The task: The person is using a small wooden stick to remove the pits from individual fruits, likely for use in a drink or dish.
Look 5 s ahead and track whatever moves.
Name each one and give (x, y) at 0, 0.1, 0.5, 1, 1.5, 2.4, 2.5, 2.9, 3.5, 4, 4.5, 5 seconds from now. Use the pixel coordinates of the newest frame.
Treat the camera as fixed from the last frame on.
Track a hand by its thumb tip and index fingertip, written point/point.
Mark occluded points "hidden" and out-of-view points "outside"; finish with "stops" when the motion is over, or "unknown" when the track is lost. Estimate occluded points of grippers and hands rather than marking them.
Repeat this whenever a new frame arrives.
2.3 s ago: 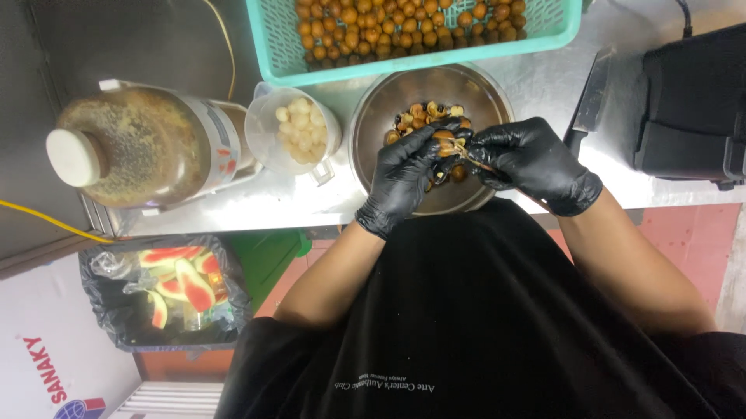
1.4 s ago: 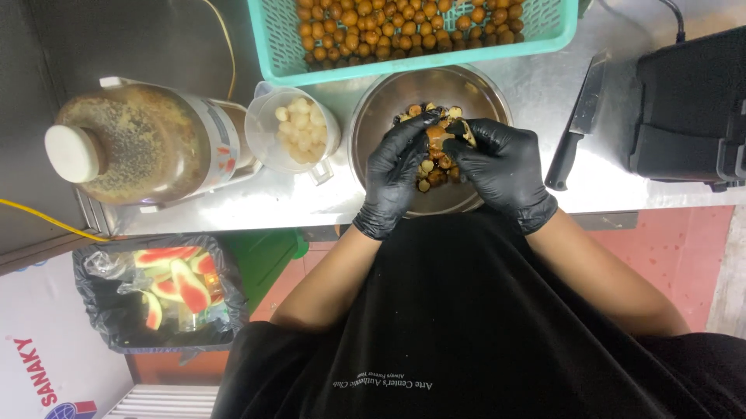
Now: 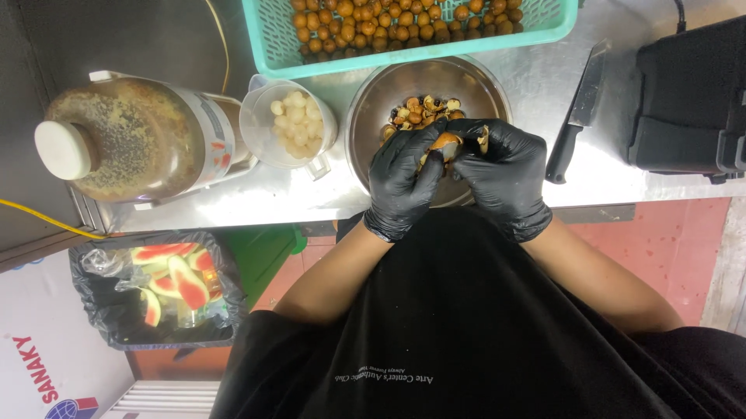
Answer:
small wooden pitting stick: (484, 142) (481, 141) (482, 142) (489, 148) (495, 166) outside outside (526, 13) (458, 116) (496, 152) (490, 160) (448, 143)
longan fruit: (445, 145) (444, 145) (438, 143) (425, 141) (447, 160) hidden hidden hidden hidden hidden hidden hidden
longan fruit: hidden hidden hidden hidden hidden hidden hidden hidden (430, 111) (441, 129) (434, 126) (435, 132)
left hand: (436, 151)/(434, 128) (434, 150)/(434, 130) (433, 148)/(431, 123) (428, 150)/(426, 119) (444, 161)/(453, 142) (280, 138)/(280, 108) (293, 145)/(285, 109) (292, 139)/(286, 119) (415, 112)/(427, 97) (423, 131)/(433, 109) (429, 140)/(422, 113) (427, 154)/(415, 131)
right hand: (454, 152)/(453, 128) (448, 149)/(452, 131) (447, 149)/(449, 130) (462, 151)/(456, 127) (462, 157)/(456, 137) outside outside (464, 26)/(466, 23) (465, 128)/(456, 106) (464, 142)/(459, 126) (454, 144)/(455, 132) (454, 151)/(452, 137)

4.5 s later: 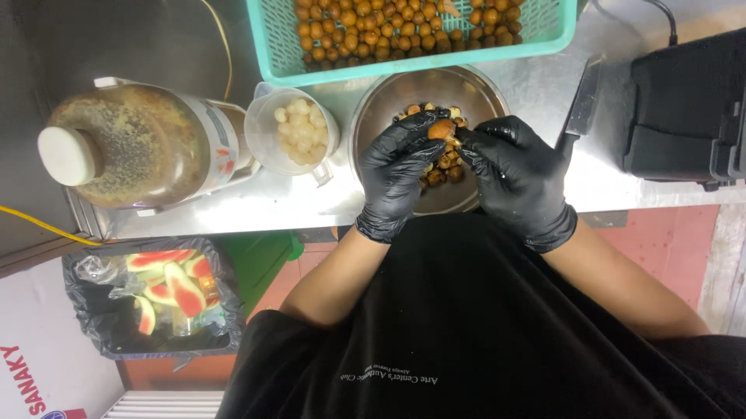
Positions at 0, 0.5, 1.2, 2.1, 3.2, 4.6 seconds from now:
small wooden pitting stick: (501, 165) (460, 149) (458, 159) (504, 169) (466, 151) (470, 145)
longan fruit: (442, 132) (443, 138) (436, 150) (429, 142) (450, 148) (435, 155)
left hand: (437, 146)/(430, 119) (435, 160)/(423, 137) (431, 163)/(430, 131) (427, 158)/(426, 126) (444, 161)/(447, 135) (430, 166)/(427, 139)
right hand: (465, 150)/(466, 138) (466, 157)/(464, 144) (464, 163)/(462, 149) (472, 166)/(457, 142) (473, 164)/(461, 149) (455, 161)/(453, 140)

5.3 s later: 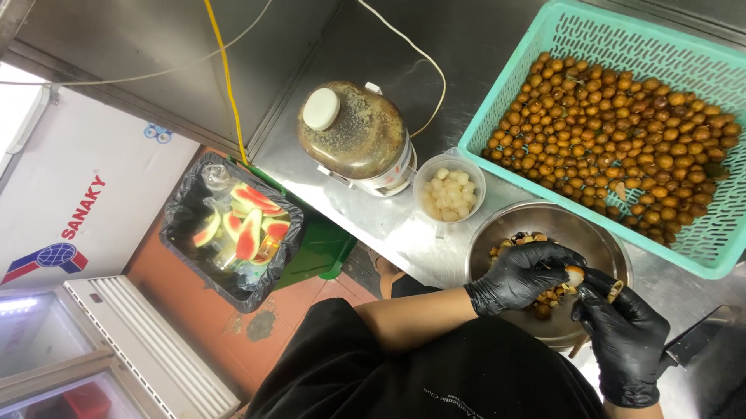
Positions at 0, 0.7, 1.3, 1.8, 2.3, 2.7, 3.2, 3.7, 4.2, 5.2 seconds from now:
small wooden pitting stick: (600, 312) (602, 307) (604, 311) (609, 320) (609, 311) (612, 330) (564, 292) (602, 251) (645, 203) (622, 288)
longan fruit: (572, 277) (571, 278) (575, 289) (581, 291) (578, 300) (593, 311) (525, 213) hidden hidden hidden
left hand: (569, 282)/(575, 267) (565, 282)/(576, 270) (568, 291)/(588, 270) (574, 291)/(587, 277) (571, 302)/(580, 288) (583, 312)/(603, 297) (522, 221)/(527, 202) (479, 211)/(472, 192) (498, 218)/(505, 201) (549, 256)/(573, 234)
right hand: (586, 295)/(593, 274) (578, 297)/(586, 279) (590, 294)/(593, 288) (600, 300)/(594, 295) (592, 307)/(594, 296) (589, 324)/(590, 299) (546, 304)/(549, 290) (669, 197)/(686, 196) (620, 208)/(632, 189) (604, 286)/(616, 270)

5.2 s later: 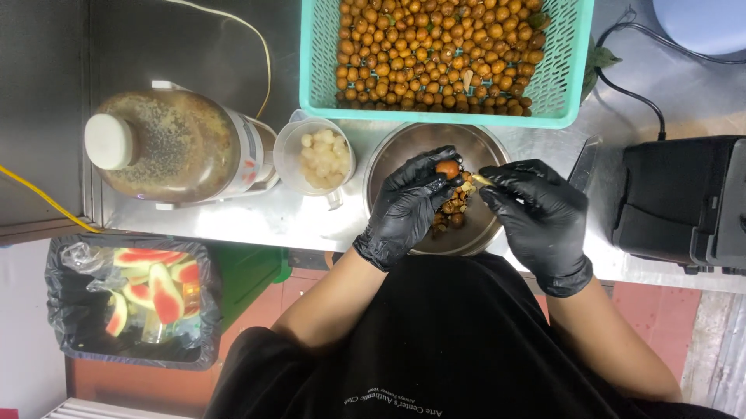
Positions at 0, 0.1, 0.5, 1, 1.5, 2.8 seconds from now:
small wooden pitting stick: (499, 189) (493, 198) (503, 205) (509, 198) (501, 206) (480, 204)
longan fruit: (448, 170) (443, 169) (452, 174) (455, 179) (448, 180) (452, 186)
left hand: (431, 184)/(443, 151) (432, 181)/(439, 155) (439, 178)/(453, 156) (453, 192)/(455, 166) (450, 196)/(450, 167) (445, 192)/(452, 177)
right hand: (485, 192)/(487, 174) (478, 198)/(479, 180) (473, 194)/(475, 182) (475, 193)/(477, 180) (472, 194)/(474, 180) (474, 199)/(461, 196)

